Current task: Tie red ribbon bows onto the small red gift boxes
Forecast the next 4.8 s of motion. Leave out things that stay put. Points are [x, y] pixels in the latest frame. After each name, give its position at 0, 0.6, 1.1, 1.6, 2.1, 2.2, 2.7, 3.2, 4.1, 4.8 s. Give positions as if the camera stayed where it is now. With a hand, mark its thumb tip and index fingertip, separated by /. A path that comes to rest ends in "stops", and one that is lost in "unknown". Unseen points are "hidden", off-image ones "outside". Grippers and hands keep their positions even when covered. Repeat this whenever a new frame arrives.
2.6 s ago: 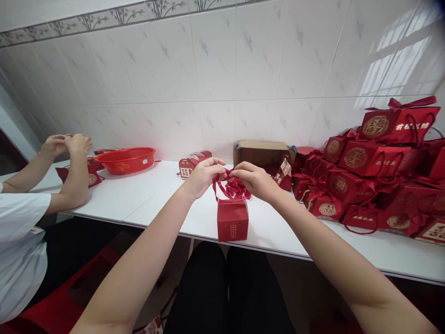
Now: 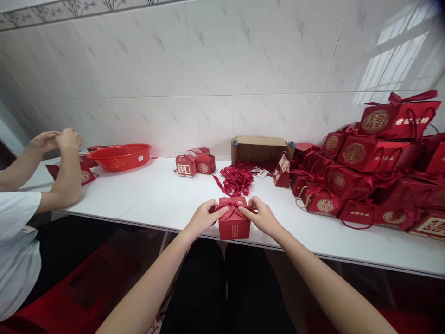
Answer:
red satin ribbon: [234, 206] [234, 209] [234, 209] [235, 203] [243, 202] [242, 199] [239, 194] [230, 202] [232, 204] [233, 192]
left hand: [227, 209]/[219, 215] [226, 208]/[215, 218] [221, 208]/[213, 216] [218, 203]/[211, 204] [236, 197]/[237, 194] [234, 196]/[236, 192] [232, 191]/[229, 180] [221, 195]/[214, 198] [219, 208]/[218, 209] [234, 178]/[236, 176]
right hand: [240, 208]/[249, 210] [246, 205]/[251, 213] [247, 206]/[251, 213] [254, 202]/[258, 204] [245, 201]/[252, 195] [246, 195]/[247, 194] [240, 198]/[237, 192] [236, 198]/[235, 202] [239, 198]/[237, 201] [236, 195]/[235, 203]

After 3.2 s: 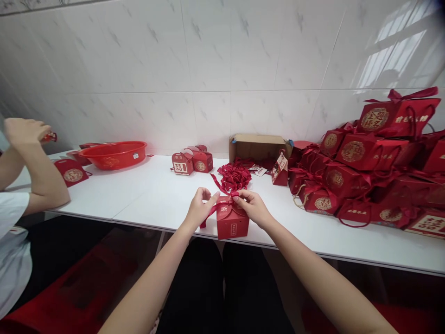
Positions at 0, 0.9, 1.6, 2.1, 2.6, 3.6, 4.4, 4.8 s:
red satin ribbon: [227, 201] [229, 203] [230, 191] [232, 198] [230, 201] [235, 198] [238, 203] [234, 202]
left hand: [217, 194]/[210, 197] [216, 208]/[215, 208] [231, 177]/[233, 175] [230, 198]/[229, 200] [230, 203]/[229, 203] [235, 202]/[235, 199] [231, 199]/[235, 199] [229, 199]/[232, 198]
right hand: [233, 197]/[232, 201] [236, 197]/[234, 200] [233, 194]/[233, 202] [236, 195]/[240, 191] [232, 203]/[233, 202] [236, 196]/[233, 200] [245, 202]/[244, 191] [242, 199]/[231, 198]

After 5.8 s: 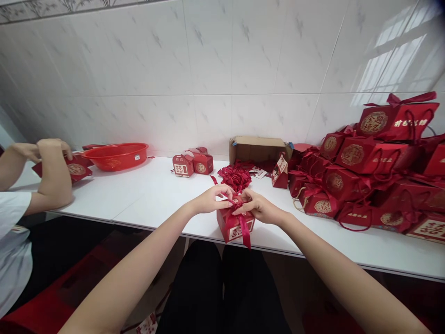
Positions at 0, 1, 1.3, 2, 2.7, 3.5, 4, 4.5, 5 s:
small red gift box: [236, 223] [236, 223] [237, 222] [237, 222] [238, 222] [240, 222] [243, 222] outside [401, 113]
red satin ribbon: [236, 206] [237, 203] [238, 204] [240, 205] [242, 204] [241, 208] [244, 212] outside [412, 87]
left hand: [232, 204]/[231, 203] [234, 201]/[229, 207] [239, 199]/[237, 203] [241, 203]/[233, 204] [241, 202]/[236, 204] [233, 198]/[228, 190] [213, 208]/[210, 204] [210, 205]/[206, 198] [210, 205]/[204, 198]
right hand: [242, 210]/[233, 215] [242, 209]/[232, 215] [241, 214]/[233, 215] [248, 200]/[252, 200] [249, 201]/[249, 201] [267, 205]/[253, 188] [252, 243]/[254, 199] [431, 107]/outside [374, 125]/outside

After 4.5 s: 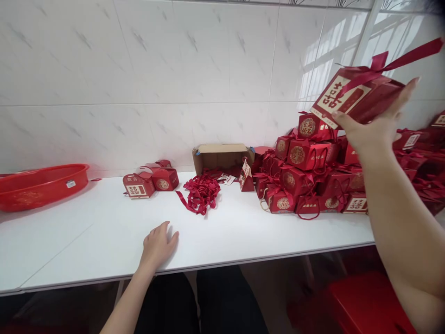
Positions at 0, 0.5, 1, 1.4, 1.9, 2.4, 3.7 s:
small red gift box: [358, 97] [323, 122] [317, 126] [314, 129] [314, 129] [314, 129] hidden
red satin ribbon: [377, 69] [325, 103] [320, 108] [314, 112] [314, 112] [314, 112] hidden
left hand: [175, 232]/[169, 223] [174, 232]/[168, 223] [174, 232]/[168, 224] [174, 234]/[170, 226] [174, 237]/[172, 230] [173, 237]/[172, 232] [182, 205]/[183, 212]
right hand: [337, 119]/[430, 76] [307, 133]/[357, 114] [306, 131]/[346, 117] [257, 210]/[259, 189] [231, 251]/[230, 235] [226, 236]/[227, 233] [196, 160]/[195, 160]

